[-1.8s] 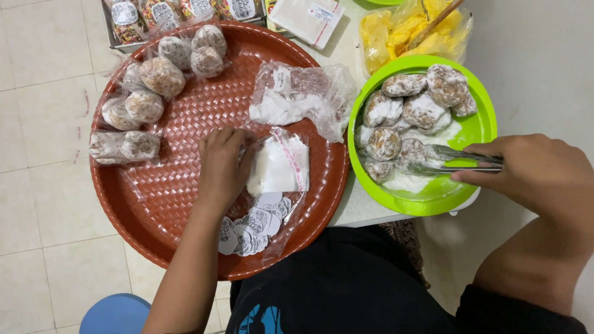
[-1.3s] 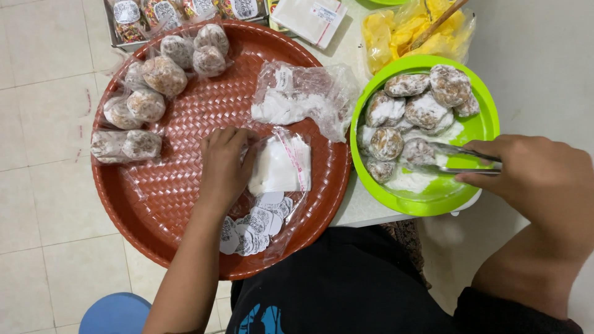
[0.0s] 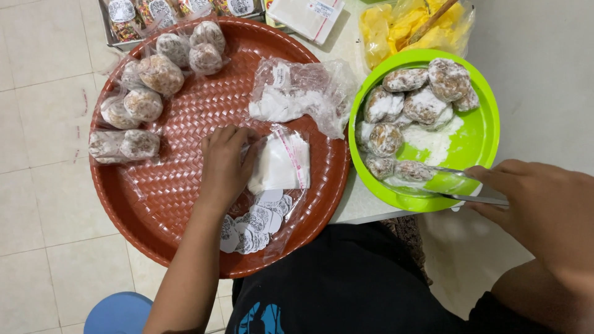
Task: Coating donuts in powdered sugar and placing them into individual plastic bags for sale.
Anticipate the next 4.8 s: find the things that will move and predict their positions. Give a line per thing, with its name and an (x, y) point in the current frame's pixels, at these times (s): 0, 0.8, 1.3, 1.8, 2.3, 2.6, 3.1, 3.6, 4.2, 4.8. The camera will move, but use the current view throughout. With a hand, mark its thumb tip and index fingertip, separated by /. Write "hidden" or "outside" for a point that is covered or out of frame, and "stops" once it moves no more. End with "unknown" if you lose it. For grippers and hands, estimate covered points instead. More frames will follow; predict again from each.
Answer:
metal tongs: (459, 185) (460, 160) (450, 152) (432, 173) (459, 151) (468, 145) (464, 152) (458, 157) (461, 170) (462, 182)
powdered sugar donut: (414, 171) (415, 151) (416, 145) (414, 144) (413, 143) (414, 144) (413, 144) (415, 145) (417, 161) (418, 170)
right hand: (468, 203)/(472, 171) (456, 177)/(473, 149) (455, 171)/(469, 140) (446, 187)/(445, 165) (462, 167)/(462, 145) (471, 158)/(471, 134) (469, 162)/(470, 142) (450, 176)/(473, 145) (462, 190)/(476, 157) (485, 204)/(481, 169)

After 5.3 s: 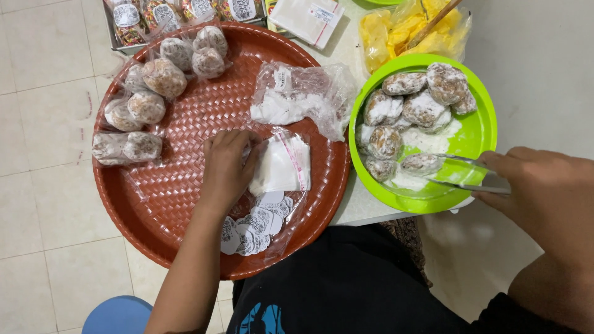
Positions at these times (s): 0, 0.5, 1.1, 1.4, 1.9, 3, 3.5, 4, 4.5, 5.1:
metal tongs: (464, 173) (461, 175) (460, 170) (462, 156) (452, 156) (464, 154) (460, 157) (481, 149) (464, 165) (474, 155)
powdered sugar donut: (420, 164) (409, 170) (408, 169) (407, 160) (407, 161) (423, 152) (431, 156) (434, 152) (418, 166) (426, 151)
right hand: (475, 191)/(487, 168) (471, 190)/(470, 159) (467, 185)/(466, 146) (467, 174)/(468, 136) (454, 175)/(448, 140) (468, 172)/(470, 143) (461, 177)/(471, 146) (483, 167)/(495, 142) (473, 179)/(473, 155) (474, 175)/(480, 143)

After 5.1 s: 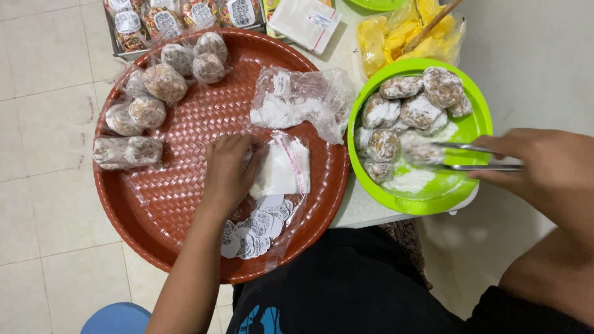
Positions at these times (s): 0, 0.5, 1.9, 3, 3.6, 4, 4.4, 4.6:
metal tongs: (471, 157) (462, 162) (495, 159) (446, 166) (460, 161) (471, 169) (455, 169) (453, 166)
powdered sugar donut: (423, 153) (418, 160) (423, 165) (421, 159) (419, 161) (414, 172) stops
left hand: (266, 155)/(263, 150) (265, 155)/(264, 150) (266, 155)/(261, 131) (279, 167)/(273, 147) stops
right hand: (471, 176)/(476, 146) (461, 177)/(469, 153) (493, 185)/(495, 141) (452, 191)/(477, 173) (457, 175)/(472, 149) (474, 182)/(475, 153) (449, 178)/(460, 161) (453, 175)/(461, 159)

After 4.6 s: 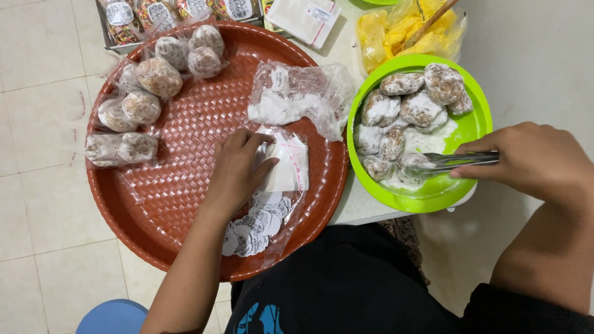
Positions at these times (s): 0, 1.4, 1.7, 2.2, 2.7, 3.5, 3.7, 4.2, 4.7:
metal tongs: (452, 163) (460, 175) (457, 177) (461, 173) (468, 162) (474, 155) (475, 151) (475, 150) (498, 158)
powdered sugar donut: (413, 168) (406, 180) (404, 180) (404, 172) (414, 162) (420, 141) (424, 137) (426, 126) (447, 126)
small clear plastic bag: hidden hidden hidden (253, 146) (247, 139) (246, 130) (246, 134) (257, 151) (336, 143)
left hand: (276, 163)/(272, 143) (267, 161)/(257, 134) (261, 161)/(250, 125) (253, 144)/(252, 152) (243, 138)/(243, 131) (249, 137)/(238, 119) (255, 141)/(228, 115) (261, 148)/(253, 135) (340, 155)/(318, 130)
right hand: (452, 172)/(460, 156) (464, 188)/(456, 158) (462, 191)/(452, 159) (459, 190)/(450, 157) (469, 181)/(465, 150) (470, 172)/(472, 144) (471, 166)/(475, 140) (471, 167)/(479, 138) (487, 176)/(504, 139)

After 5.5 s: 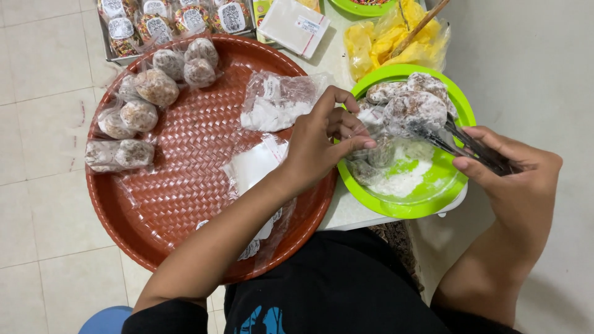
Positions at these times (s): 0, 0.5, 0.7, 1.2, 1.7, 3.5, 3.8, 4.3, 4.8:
metal tongs: (461, 145) (461, 146) (461, 146) (457, 150) (469, 144) stops
powdered sugar donut: (416, 113) (415, 116) (414, 115) (412, 120) (425, 114) (438, 111) stops
small clear plastic bag: (376, 148) (379, 150) (380, 150) (387, 150) (377, 142) hidden hidden (269, 175) (273, 166)
left hand: (376, 146)/(357, 113) (379, 141)/(360, 113) (380, 141)/(364, 112) (385, 136)/(373, 108) (373, 127)/(371, 102) unknown
right hand: (454, 161)/(471, 130) (454, 162)/(472, 132) (453, 161)/(470, 131) (454, 164)/(465, 136) (466, 159)/(478, 133) (474, 154)/(484, 132) stops

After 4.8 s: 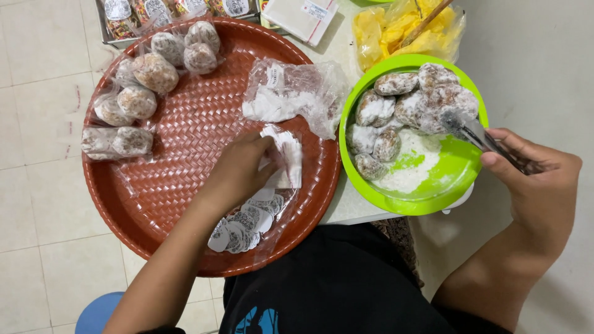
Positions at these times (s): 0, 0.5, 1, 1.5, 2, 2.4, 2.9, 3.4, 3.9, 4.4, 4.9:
metal tongs: (481, 138) (480, 150) (483, 143) (480, 144) (475, 148) (474, 150) (478, 149) (490, 153) (505, 152) stops
powdered sugar donut: (446, 109) (438, 116) (446, 108) (441, 112) (434, 119) (430, 123) (428, 127) (424, 135) (428, 138) (431, 139) (434, 137)
small clear plastic bag: (275, 158) (380, 128) (396, 136) (406, 144) (407, 145) (406, 143) (409, 139) (410, 139) (423, 139) (437, 139) (446, 138)
left hand: (280, 168)/(276, 165) (373, 124)/(380, 116) (392, 133)/(397, 104) (401, 147)/(413, 107) (405, 139)/(411, 107) (409, 133)/(418, 104) (421, 140)/(429, 103) (414, 153)/(423, 114) (430, 155)/(445, 114) (441, 159)/(465, 110) (438, 166)/(464, 100)
right hand: (483, 154)/(494, 130) (474, 163)/(488, 134) (479, 155)/(494, 130) (475, 156)/(490, 129) (471, 162)/(482, 134) (470, 165)/(477, 136) (475, 164)/(478, 135) (492, 168)/(487, 141) (507, 165)/(505, 138) (504, 167)/(501, 138) (499, 164)/(499, 131)

